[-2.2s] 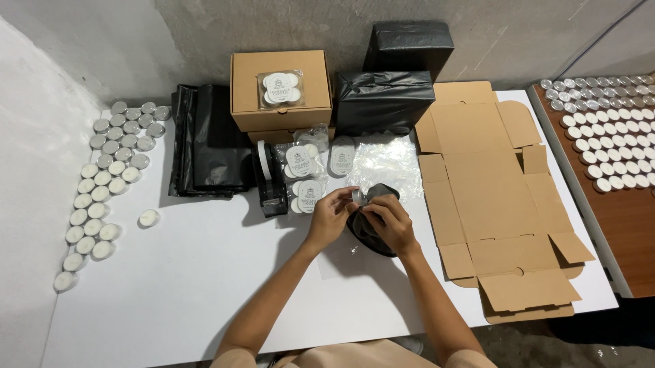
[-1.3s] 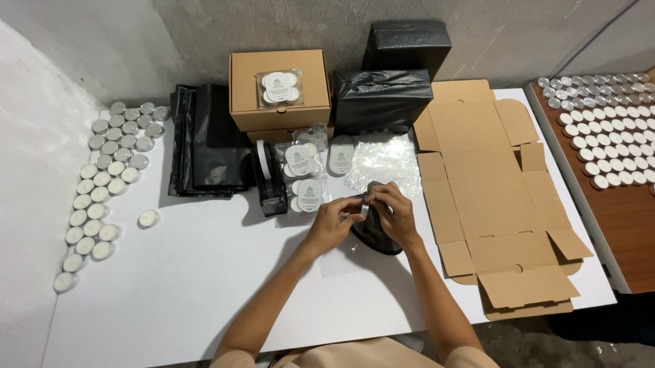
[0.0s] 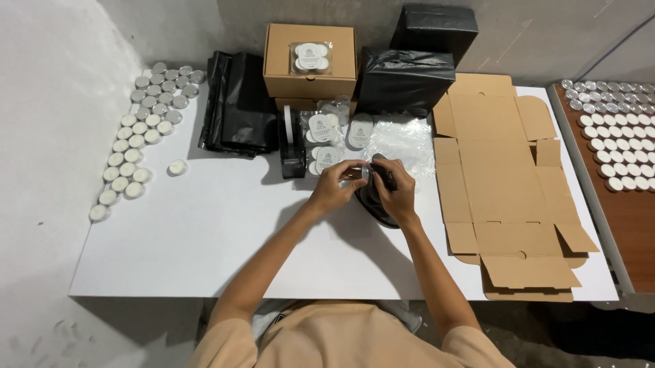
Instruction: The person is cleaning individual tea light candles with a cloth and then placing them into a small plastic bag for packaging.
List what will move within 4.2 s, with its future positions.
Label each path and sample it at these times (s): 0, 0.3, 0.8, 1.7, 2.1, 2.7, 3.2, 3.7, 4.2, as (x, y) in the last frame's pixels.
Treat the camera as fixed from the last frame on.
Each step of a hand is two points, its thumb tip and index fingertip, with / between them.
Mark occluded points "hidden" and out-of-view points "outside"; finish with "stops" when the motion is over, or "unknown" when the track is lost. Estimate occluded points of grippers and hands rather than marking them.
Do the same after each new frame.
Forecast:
dark grey and yellow cloth: (377, 200) (373, 207) (368, 219) (379, 235) (377, 228) (377, 210) (367, 204) (371, 197) (367, 174)
white tea light candle: (365, 174) (358, 180) (365, 189) (376, 189) (371, 178) (371, 173) (371, 157) (374, 140) (374, 143)
left hand: (368, 179)/(366, 162) (363, 185)/(361, 168) (368, 194)/(366, 178) (378, 196)/(379, 182) (371, 182)/(372, 170) (373, 180)/(373, 165) (372, 164)/(371, 149) (374, 146)/(375, 130) (374, 149)/(376, 133)
right hand: (375, 170)/(372, 160) (369, 178)/(362, 176) (374, 184)/(366, 184) (384, 193)/(377, 197) (378, 193)/(377, 190) (381, 169)/(377, 167) (379, 160)/(372, 143) (372, 156)/(374, 150) (381, 139)/(377, 133)

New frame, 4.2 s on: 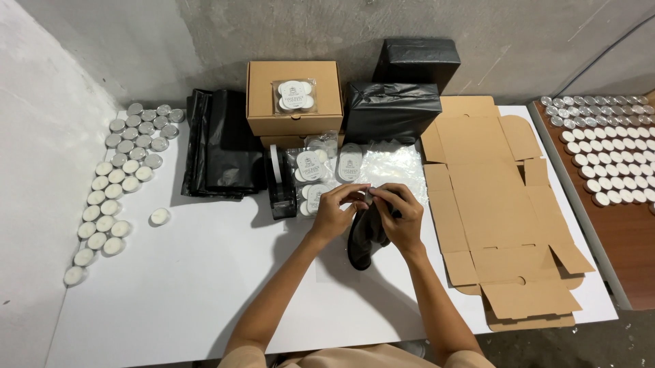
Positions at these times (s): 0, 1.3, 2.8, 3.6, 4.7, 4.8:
dark grey and yellow cloth: (365, 233) (367, 233) (369, 234) (372, 235) (374, 233) (389, 227)
right hand: (376, 194)/(371, 190) (369, 196)/(367, 195) (376, 209)/(375, 209) (383, 194)/(379, 190) (384, 208)/(383, 208) (404, 200)/(403, 201)

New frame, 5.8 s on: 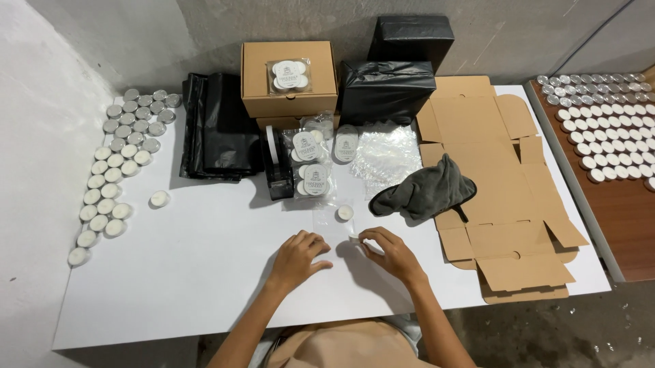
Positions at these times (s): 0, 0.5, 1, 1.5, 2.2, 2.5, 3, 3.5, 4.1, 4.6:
white tea light candle: (356, 240) (352, 238) (352, 234) (345, 248) (343, 234) (343, 233) (339, 232) (335, 228) (326, 216) (319, 216)
small clear plastic bag: (334, 225) (333, 230) (334, 227) (337, 228) (339, 222) (339, 222) (337, 222) (336, 225) (334, 227) (340, 239)
left hand: (331, 265)/(326, 250) (332, 250)/(328, 250) (324, 245)/(327, 244) (331, 247)/(331, 244) (332, 249)/(338, 245) (331, 252)/(336, 247) (328, 253)/(330, 251) (328, 256)/(331, 253) (330, 263)/(327, 257) (166, 207)/(144, 191)
right hand: (362, 246)/(360, 238) (358, 244)/(355, 236) (361, 238)/(358, 231) (353, 256)/(348, 251) (352, 246)/(352, 240) (348, 250)/(352, 244) (344, 254)/(349, 240) (339, 250)/(343, 237) (331, 243)/(335, 226) (334, 245)/(334, 218)

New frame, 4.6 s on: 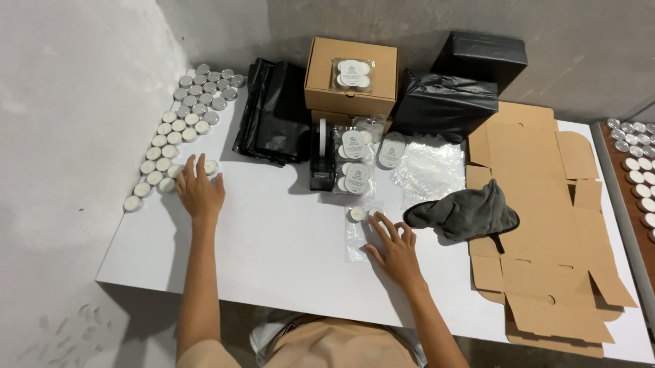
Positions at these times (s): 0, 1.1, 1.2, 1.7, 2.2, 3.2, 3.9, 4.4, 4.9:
dark grey and yellow cloth: (466, 215) (479, 219) (470, 220) (466, 217) (460, 212) stops
white tea light candle: (209, 167) (417, 185) (428, 181) (425, 177) (422, 185) (423, 186) (426, 185) (429, 190) (425, 195)
left hand: (218, 176)/(202, 157) (420, 195)/(419, 175) (429, 190)/(429, 172) (427, 185)/(427, 168) (423, 192)/(430, 180) (426, 192)/(424, 181) (428, 191)/(430, 175) (429, 197)/(432, 181) (423, 201)/(430, 188)
right hand: (365, 245)/(371, 218) (449, 198)/(449, 186) (446, 193)/(446, 181) (441, 185)/(440, 176) (432, 184)/(434, 177) (437, 186)/(436, 176) (433, 191)/(432, 180) (442, 183)/(444, 177) (428, 208)/(427, 205)

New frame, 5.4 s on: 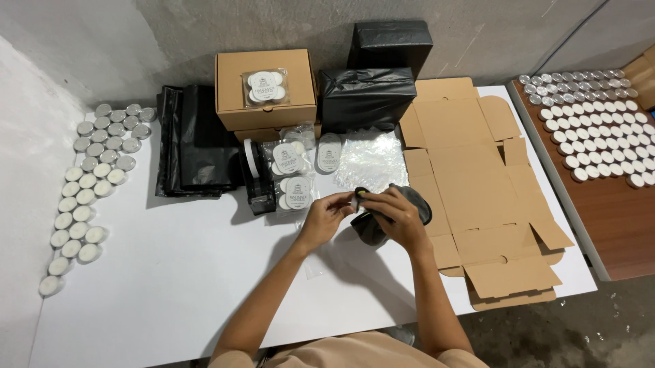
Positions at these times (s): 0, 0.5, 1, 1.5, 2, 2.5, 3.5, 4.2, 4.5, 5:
white tea light candle: (354, 202) (325, 232) (346, 265) (342, 261) (335, 265) (325, 257) (322, 243) stops
white tea light candle: (88, 252) (88, 252) (88, 252) (88, 252) (88, 252) (88, 252) (88, 252) (103, 251) (110, 250) (122, 248)
small clear plastic bag: (325, 256) (325, 256) (318, 242) (315, 244) (314, 244) (315, 242) (312, 239) (312, 245) stops
left hand: (358, 206)/(359, 193) (329, 244)/(324, 217) (323, 275)/(318, 266) (311, 266)/(312, 258) (303, 267)/(306, 262) (310, 262)/(311, 258) (306, 270)/(308, 264) (103, 254)/(86, 245) (104, 255)/(90, 244) (131, 246)/(106, 242)
right hand: (369, 207)/(359, 204) (340, 251)/(331, 229) (349, 270)/(347, 261) (346, 264)/(346, 257) (338, 276)/(338, 270) (329, 265)/(327, 262) (309, 281)/(315, 256) (311, 274)/(315, 253) (312, 273)/(315, 252) (354, 244)/(346, 236)

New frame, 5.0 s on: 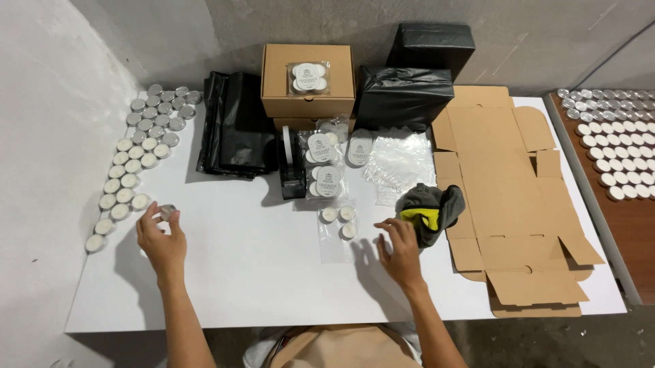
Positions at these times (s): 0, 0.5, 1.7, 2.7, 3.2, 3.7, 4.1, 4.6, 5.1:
dark grey and yellow cloth: (429, 213) (426, 215) (419, 218) (398, 224) (397, 220) (399, 225) stops
white tea light candle: (167, 213) (322, 196) (406, 203) (390, 195) (395, 203) (395, 198) (394, 195) (391, 202) (393, 200)
left hand: (175, 212)/(154, 206) (328, 207)/(326, 187) (409, 213)/(410, 193) (395, 202)/(392, 187) (396, 210)/(395, 195) (399, 210)/(393, 191) (396, 204)/(391, 187) (392, 209)/(392, 193) (396, 210)/(394, 193)
right hand: (381, 234)/(374, 226) (421, 206)/(430, 200) (427, 200)/(433, 186) (398, 209)/(398, 201) (404, 199)/(399, 192) (401, 199)/(395, 189) (396, 215)/(398, 199) (397, 202)/(394, 199) (400, 208)/(401, 197)

